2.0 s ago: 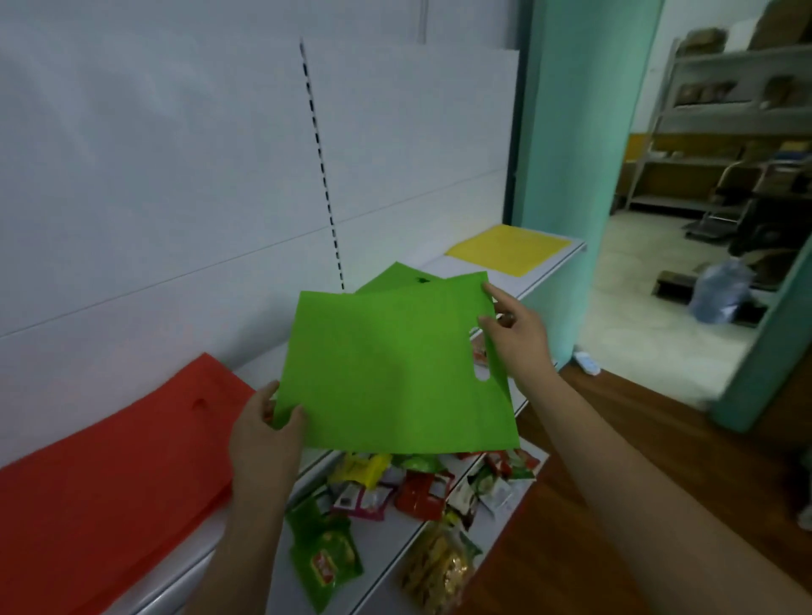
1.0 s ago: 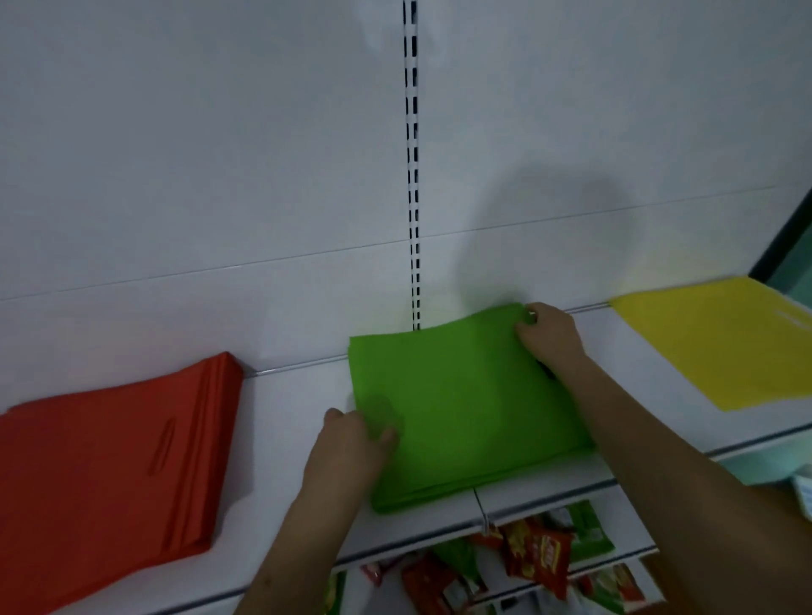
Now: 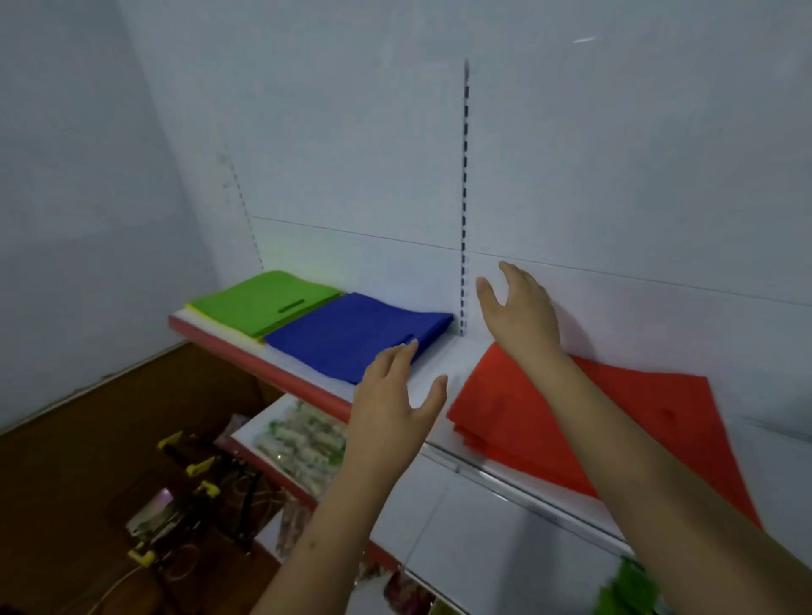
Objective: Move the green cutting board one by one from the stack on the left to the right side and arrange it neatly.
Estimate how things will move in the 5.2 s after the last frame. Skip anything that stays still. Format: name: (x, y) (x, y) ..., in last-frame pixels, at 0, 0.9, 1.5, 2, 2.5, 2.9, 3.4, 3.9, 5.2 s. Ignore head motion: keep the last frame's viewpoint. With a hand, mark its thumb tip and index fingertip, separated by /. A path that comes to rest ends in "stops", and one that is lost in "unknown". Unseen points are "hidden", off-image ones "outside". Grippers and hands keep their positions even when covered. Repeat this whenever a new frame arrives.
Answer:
green flat bag with handle slot: (263, 302) (263, 302) (279, 315) (262, 287) (313, 358) (463, 571) outside outside outside
left hand: (443, 374)/(415, 334) (246, 291)/(241, 281) (227, 304)/(224, 301) (210, 282)/(215, 259) (281, 321)/(287, 298) (416, 433)/(427, 428) outside outside outside/(748, 427)
right hand: (481, 280)/(503, 263) (307, 271)/(334, 268) (301, 297)/(326, 293) (284, 276)/(302, 263) (366, 408)/(406, 420) outside unknown

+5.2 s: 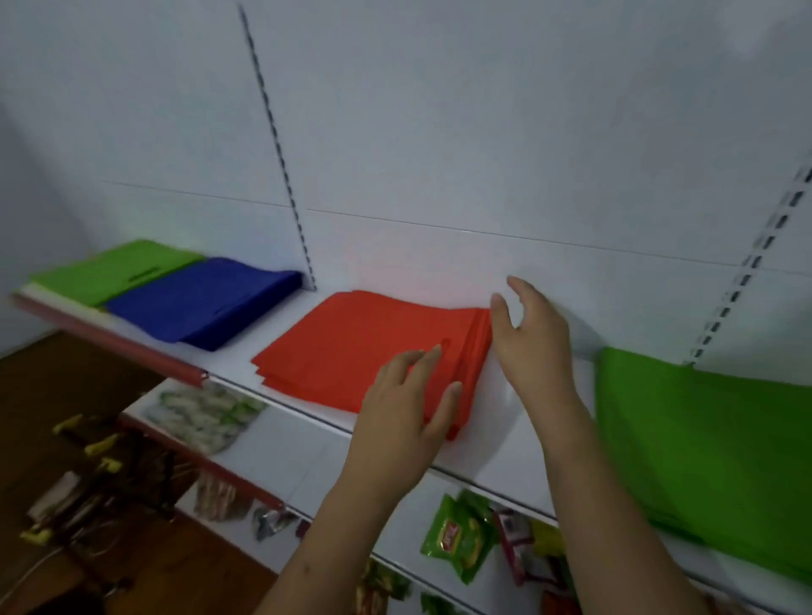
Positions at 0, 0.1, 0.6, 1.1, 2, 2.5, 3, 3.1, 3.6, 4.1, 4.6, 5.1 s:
green flat bag with handle slot: (114, 270) (114, 270) (114, 270) (114, 270) (122, 277) (113, 250) (205, 434) (250, 476) (572, 501) (723, 466) (745, 472) (768, 460)
left hand: (457, 379)/(439, 340) (367, 376)/(355, 335) (65, 370)/(68, 343) (31, 301)/(34, 289) (81, 279)/(87, 275) (84, 255)/(84, 228) (188, 371)/(181, 349) (221, 400)/(219, 377) (473, 400)/(493, 391) (599, 414)/(620, 376) (663, 455)/(627, 408) (537, 388)/(519, 341)
right hand: (495, 298)/(507, 279) (406, 291)/(420, 274) (113, 277)/(146, 261) (90, 242)/(116, 233) (152, 262)/(169, 258) (130, 250)/(153, 235) (230, 506)/(253, 461) (290, 606)/(315, 556) outside outside outside (599, 275)/(609, 255)

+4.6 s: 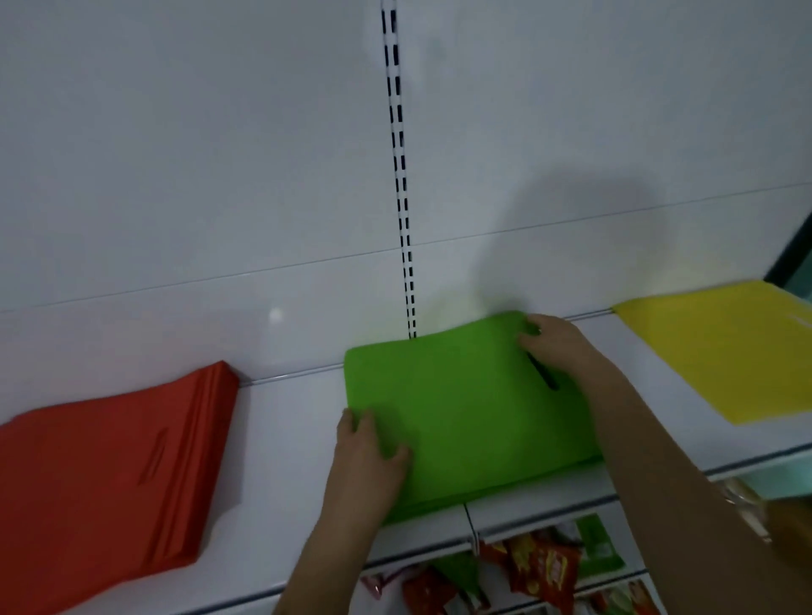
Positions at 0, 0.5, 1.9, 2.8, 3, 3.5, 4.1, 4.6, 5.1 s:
green flat bag with handle slot: (467, 412) (470, 382) (470, 382) (470, 382) (470, 382) (470, 382) (470, 382) (470, 382) hidden
green flat bag with handle slot: outside outside outside outside outside outside outside (343, 528) (443, 415)
left hand: (403, 442)/(370, 409) (243, 465)/(212, 415) outside outside outside outside outside (243, 471)/(257, 435) (360, 460)/(354, 429)
right hand: (522, 337)/(518, 325) (264, 310)/(276, 280) outside outside outside outside outside (521, 510)/(542, 458) (520, 343)/(513, 320)

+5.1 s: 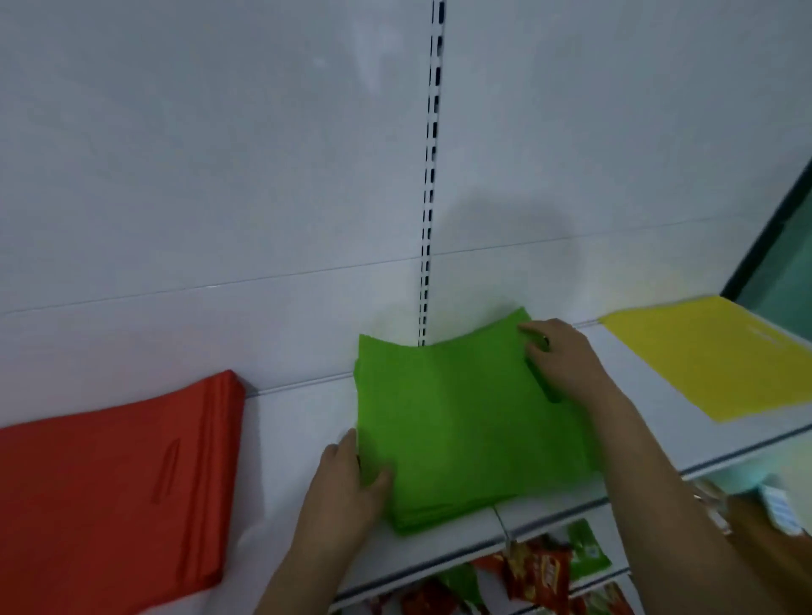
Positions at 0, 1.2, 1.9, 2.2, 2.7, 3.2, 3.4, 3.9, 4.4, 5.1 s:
green flat bag with handle slot: (467, 418) (449, 424) stops
green flat bag with handle slot: outside outside outside outside outside outside outside outside outside (456, 467)
left hand: (390, 465)/(381, 435) (141, 537)/(105, 477) unknown
right hand: (531, 349)/(522, 328) (187, 345)/(217, 309) outside outside outside outside outside outside outside (604, 435)/(593, 440)

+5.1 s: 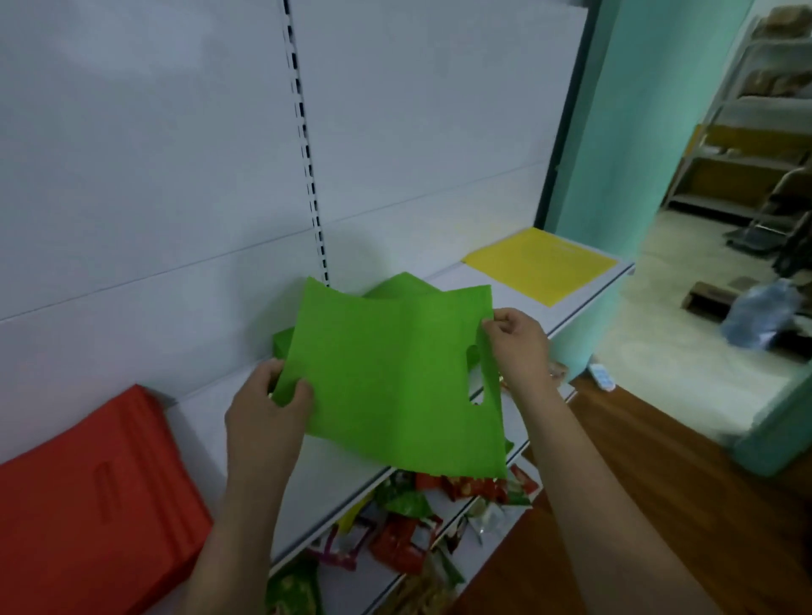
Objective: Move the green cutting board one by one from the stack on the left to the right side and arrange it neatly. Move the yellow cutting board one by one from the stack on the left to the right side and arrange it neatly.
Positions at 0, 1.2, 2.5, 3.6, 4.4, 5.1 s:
green flat bag with handle slot: (396, 378) (396, 352) hidden hidden (363, 362) (363, 362)
left hand: (303, 384)/(300, 372) (356, 388)/(310, 373) unknown
right hand: (488, 323)/(482, 331) (438, 294)/(440, 278) unknown

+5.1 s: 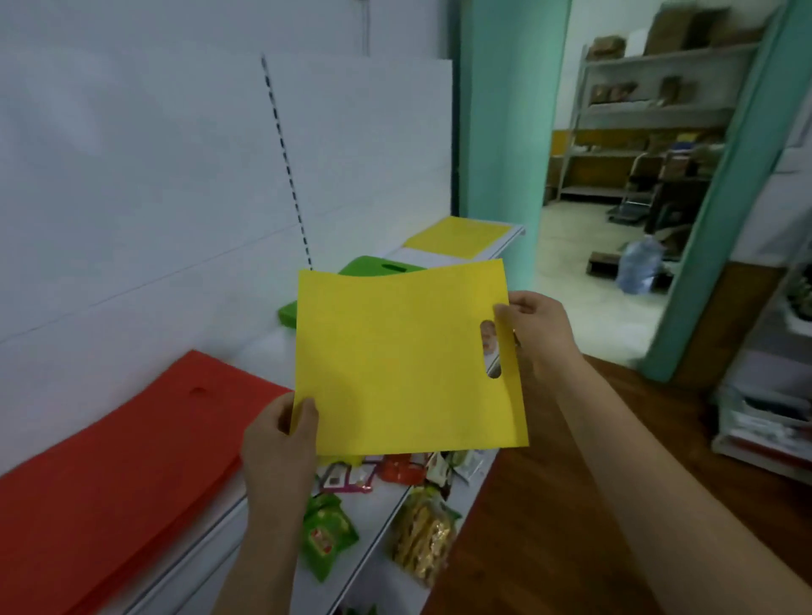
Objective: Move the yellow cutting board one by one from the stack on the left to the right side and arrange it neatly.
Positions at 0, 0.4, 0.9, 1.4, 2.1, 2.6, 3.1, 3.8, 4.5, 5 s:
yellow flat bag with handle slot: (406, 364) (465, 271) (480, 242) (459, 244) (447, 251) (447, 251) hidden hidden hidden hidden
left hand: (310, 402)/(320, 410) (417, 282)/(420, 284) (460, 241)/(459, 245) (457, 243)/(439, 239) (454, 229)/(438, 226) (424, 259)/(392, 256) (258, 496)/(168, 515) unknown
right hand: (494, 309)/(490, 309) (519, 232)/(512, 233) (503, 209)/(499, 211) (466, 212)/(464, 212) (433, 195)/(428, 195) (367, 199)/(350, 195) (86, 367)/(52, 346) unknown

